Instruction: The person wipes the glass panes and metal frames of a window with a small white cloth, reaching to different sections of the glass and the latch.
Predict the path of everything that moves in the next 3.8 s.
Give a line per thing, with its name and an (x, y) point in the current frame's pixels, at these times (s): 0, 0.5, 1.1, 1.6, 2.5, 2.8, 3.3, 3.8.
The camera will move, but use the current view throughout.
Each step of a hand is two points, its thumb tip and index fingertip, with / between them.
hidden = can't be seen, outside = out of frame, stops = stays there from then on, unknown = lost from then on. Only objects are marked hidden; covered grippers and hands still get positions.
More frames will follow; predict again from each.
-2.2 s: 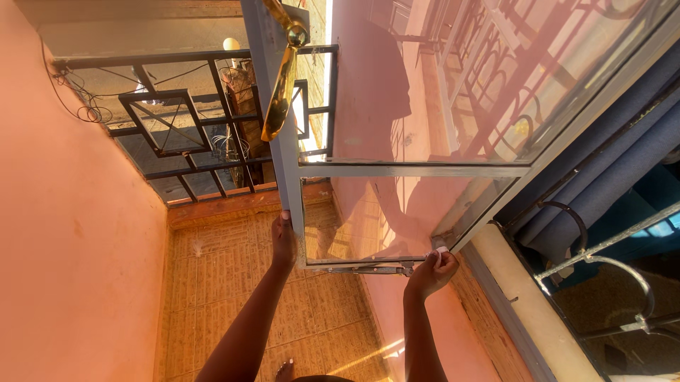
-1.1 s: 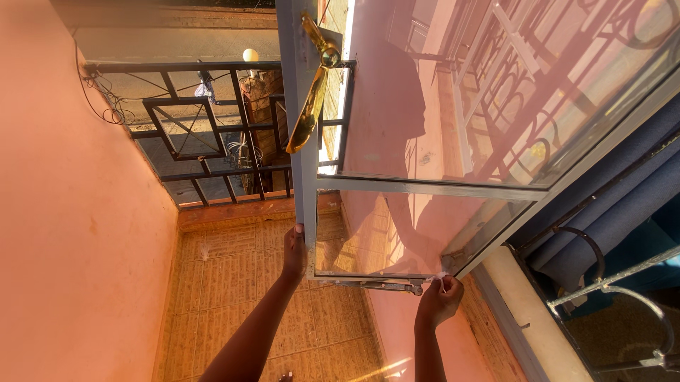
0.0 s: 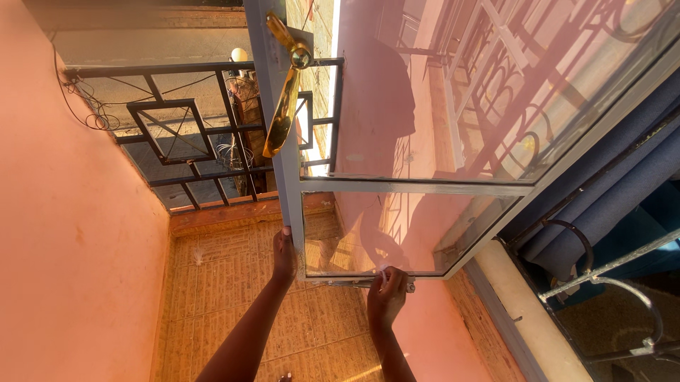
small white cloth: (382, 273) (353, 276) (306, 272) (313, 246) (432, 238) (433, 240) (425, 236) (431, 234)
right hand: (384, 274)/(387, 271) (353, 275)/(355, 273) (305, 278)/(304, 272) (322, 251)/(320, 246) (426, 242)/(430, 237) (440, 250)/(442, 235) (417, 236)/(427, 229) (428, 234)/(432, 232)

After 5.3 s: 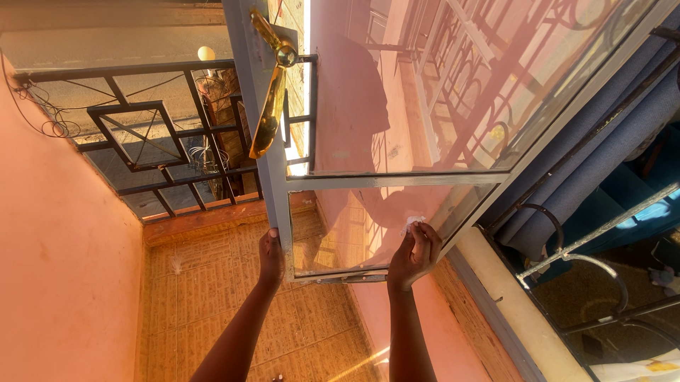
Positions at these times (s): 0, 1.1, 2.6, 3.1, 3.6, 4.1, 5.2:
small white cloth: (413, 223) (370, 220) (358, 215) (437, 194) (486, 188) (479, 184) (424, 191)
grey-framed glass window with gold handle: (395, 139) (384, 138) (392, 136) (388, 137) (389, 133) (381, 133) (400, 132)
right hand: (411, 227)/(412, 225) (377, 221)/(377, 222) (362, 221)/(360, 219) (422, 199)/(427, 198) (476, 194)/(478, 190) (476, 192)/(482, 184) (412, 193)/(416, 191)

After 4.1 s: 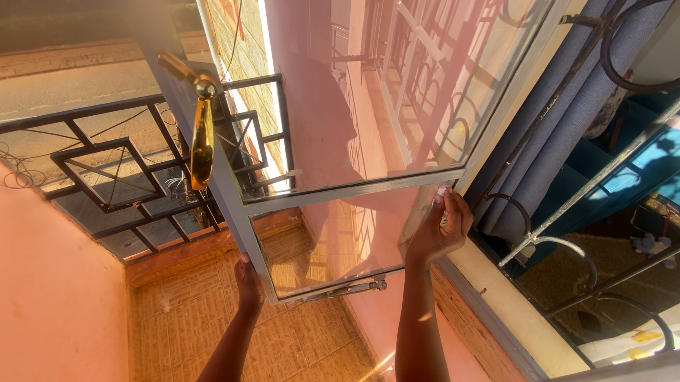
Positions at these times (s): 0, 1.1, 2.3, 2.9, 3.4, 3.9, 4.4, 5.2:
small white cloth: (443, 192) (390, 204) (319, 221) (345, 206) (387, 217) (335, 245) (287, 255) (418, 248)
grey-framed glass window with gold handle: (351, 151) (368, 148) (360, 149) (358, 149) (357, 152) (350, 146) (355, 152) (352, 154)
right hand: (442, 200)/(446, 192) (380, 207)/(382, 205) (321, 228)/(319, 225) (331, 217)/(332, 213) (373, 222)/(375, 217) (338, 250)/(335, 247) (294, 257)/(293, 252) (406, 254)/(408, 251)

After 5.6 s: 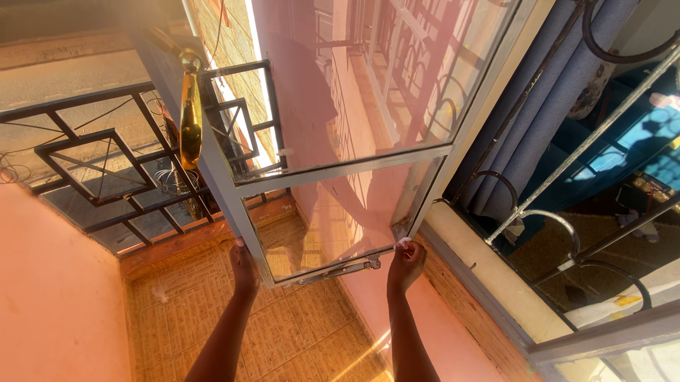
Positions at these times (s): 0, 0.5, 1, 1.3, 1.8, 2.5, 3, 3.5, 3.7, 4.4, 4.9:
small white cloth: (404, 244) (378, 249) (293, 277) (275, 281) (343, 246) (343, 222) (331, 223) (280, 230) (358, 186) (339, 162) (398, 148)
grey-framed glass window with gold handle: (342, 132) (344, 137) (348, 137) (354, 133) (356, 140) (350, 136) (355, 137) (349, 129) (356, 130) (337, 130) (337, 118)
left hand: (238, 238)/(252, 250) (240, 242)/(255, 250) (242, 244)/(253, 257) (242, 242)/(252, 258) (246, 243)/(261, 255) (244, 241)/(257, 255) (244, 240)/(258, 253) (239, 237)/(255, 247) (240, 237)/(256, 247) (224, 229)/(235, 227) (200, 158)/(217, 148)
right hand: (397, 246)/(406, 245) (370, 254)/(373, 253) (295, 282)/(291, 277) (276, 287)/(272, 281) (342, 247)/(343, 245) (341, 230)/(339, 228) (331, 227)/(331, 228) (287, 227)/(283, 223) (345, 193)/(345, 190) (336, 170)/(336, 167) (392, 156)/(395, 152)

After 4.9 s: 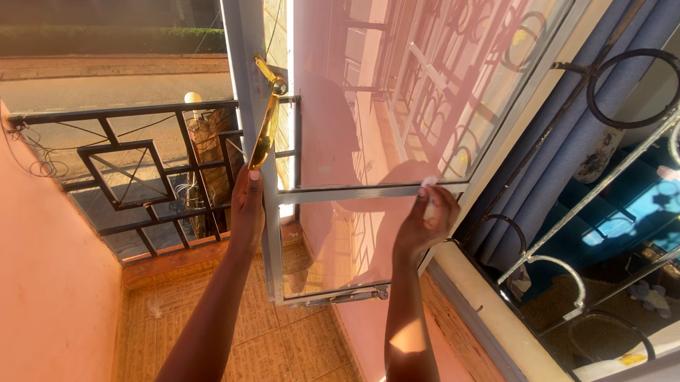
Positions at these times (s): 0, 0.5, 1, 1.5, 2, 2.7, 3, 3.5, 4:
small white cloth: (429, 184) (400, 171) (330, 157) (276, 113) (471, 129) (340, 123) (470, 59) (473, 22) outside
left hand: (253, 175)/(266, 168) (247, 176)/(263, 164) (255, 174)/(275, 177) (253, 177)/(276, 179) (254, 172)/(276, 181) (252, 173)/(272, 180) (254, 176)/(275, 178) stops
right hand: (423, 191)/(427, 187) (392, 181)/(393, 173) (342, 164)/(342, 155) (289, 126)/(281, 117) (458, 131)/(461, 123) (354, 134)/(348, 125) (452, 73)/(456, 63) (445, 35)/(446, 22) (383, 11)/outside

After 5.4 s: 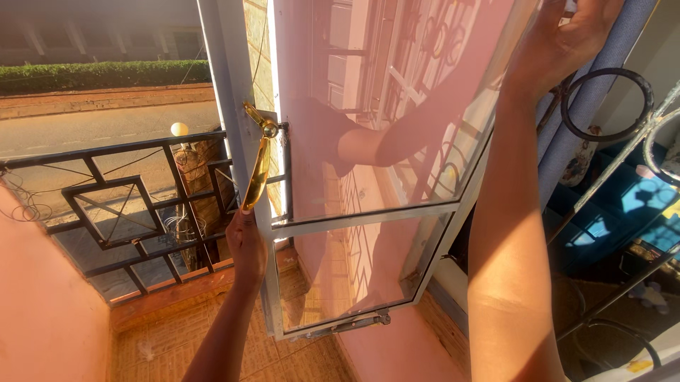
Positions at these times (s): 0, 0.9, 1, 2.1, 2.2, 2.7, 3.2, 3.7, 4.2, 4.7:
small white cloth: hidden (302, 182) (332, 136) (279, 198) (323, 172) (304, 212) (331, 204) (438, 190) (463, 194) (466, 205)
grey-framed glass window with gold handle: (369, 173) (365, 175) (367, 175) (366, 185) (364, 184) (361, 182) (365, 188) (361, 191) (369, 186) (368, 185)

